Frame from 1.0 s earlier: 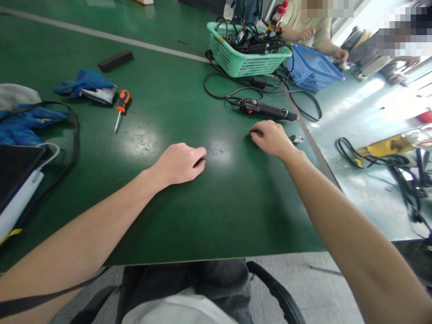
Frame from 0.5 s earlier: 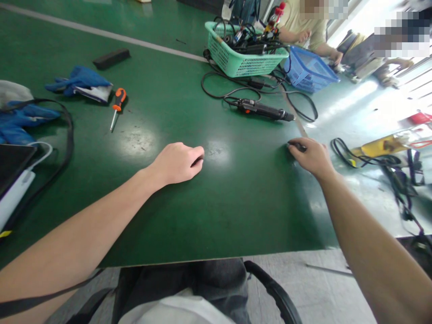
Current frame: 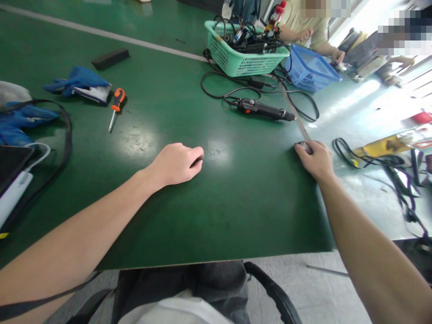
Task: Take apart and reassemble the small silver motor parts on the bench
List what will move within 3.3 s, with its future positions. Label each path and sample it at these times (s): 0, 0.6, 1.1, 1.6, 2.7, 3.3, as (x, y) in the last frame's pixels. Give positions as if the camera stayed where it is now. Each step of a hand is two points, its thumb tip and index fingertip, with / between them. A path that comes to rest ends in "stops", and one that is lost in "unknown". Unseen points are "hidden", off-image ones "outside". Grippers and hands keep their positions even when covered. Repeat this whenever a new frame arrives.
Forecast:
larger silver cylindrical motor: (305, 147) (276, 150) (208, 156) (202, 157) stops
smaller silver slotted motor: (316, 155) (316, 155) (316, 155) (309, 151) (314, 155) (306, 152)
left hand: (200, 161)/(197, 162) (200, 162)/(198, 162) (193, 159)/(196, 149) (193, 160)/(192, 150) stops
right hand: (296, 146)/(299, 144) (268, 152)/(269, 147) (211, 159)/(205, 133) (304, 153)/(305, 153) (311, 158)/(309, 155) (299, 155)/(305, 143)

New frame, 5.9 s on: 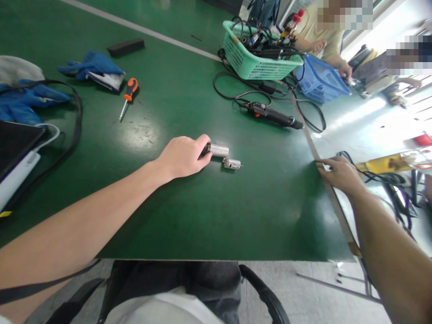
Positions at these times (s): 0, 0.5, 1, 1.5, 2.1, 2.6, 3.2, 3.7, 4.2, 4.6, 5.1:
larger silver cylindrical motor: (219, 150) (220, 151) (220, 151) (220, 151) (217, 151) (223, 151) (230, 99) stops
smaller silver slotted motor: (233, 165) (233, 165) (233, 165) (233, 165) (233, 165) (233, 165) (227, 170) (233, 170) (236, 165) (243, 161) (239, 163)
left hand: (209, 153)/(207, 146) (210, 153)/(208, 146) (210, 154)/(207, 147) (210, 154)/(207, 146) (208, 154)/(206, 146) (213, 154)/(209, 145) (219, 175)/(224, 167) (234, 172)/(228, 171) (228, 167)/(225, 165) (224, 169)/(228, 166) (223, 171)/(228, 164)

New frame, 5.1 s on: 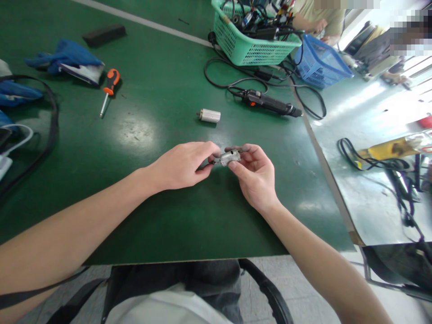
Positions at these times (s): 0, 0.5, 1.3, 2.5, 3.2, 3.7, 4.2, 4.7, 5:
smaller silver slotted motor: (229, 157) (227, 159) (224, 164) (227, 161) (224, 163) (223, 164) (225, 162) (221, 165) (218, 165)
left hand: (210, 167)/(215, 160) (209, 166)/(215, 159) (208, 163)/(215, 158) (209, 158)/(209, 158) (211, 164)/(211, 163) (210, 165)/(208, 161) (209, 164)/(208, 165) (206, 167)/(203, 168) (200, 169)/(198, 165)
right hand: (230, 164)/(240, 152) (226, 167)/(235, 148) (222, 167)/(226, 158) (226, 161)/(228, 156) (223, 165)/(226, 159) (222, 167)/(224, 161) (223, 165)/(226, 157) (220, 170)/(219, 161) (215, 157)/(214, 148)

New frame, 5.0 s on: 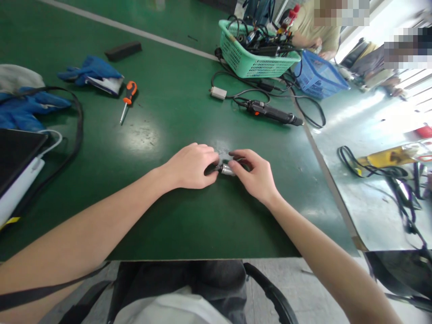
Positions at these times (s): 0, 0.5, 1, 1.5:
larger silver cylindrical motor: (219, 93) (214, 89) (217, 121) (227, 146)
left hand: (217, 172)/(214, 168) (222, 170)/(224, 160) (218, 174)/(222, 164) (224, 172)/(227, 158)
right hand: (230, 162)/(229, 154) (214, 91)/(217, 86) (214, 127)/(215, 119) (241, 152)/(238, 137)

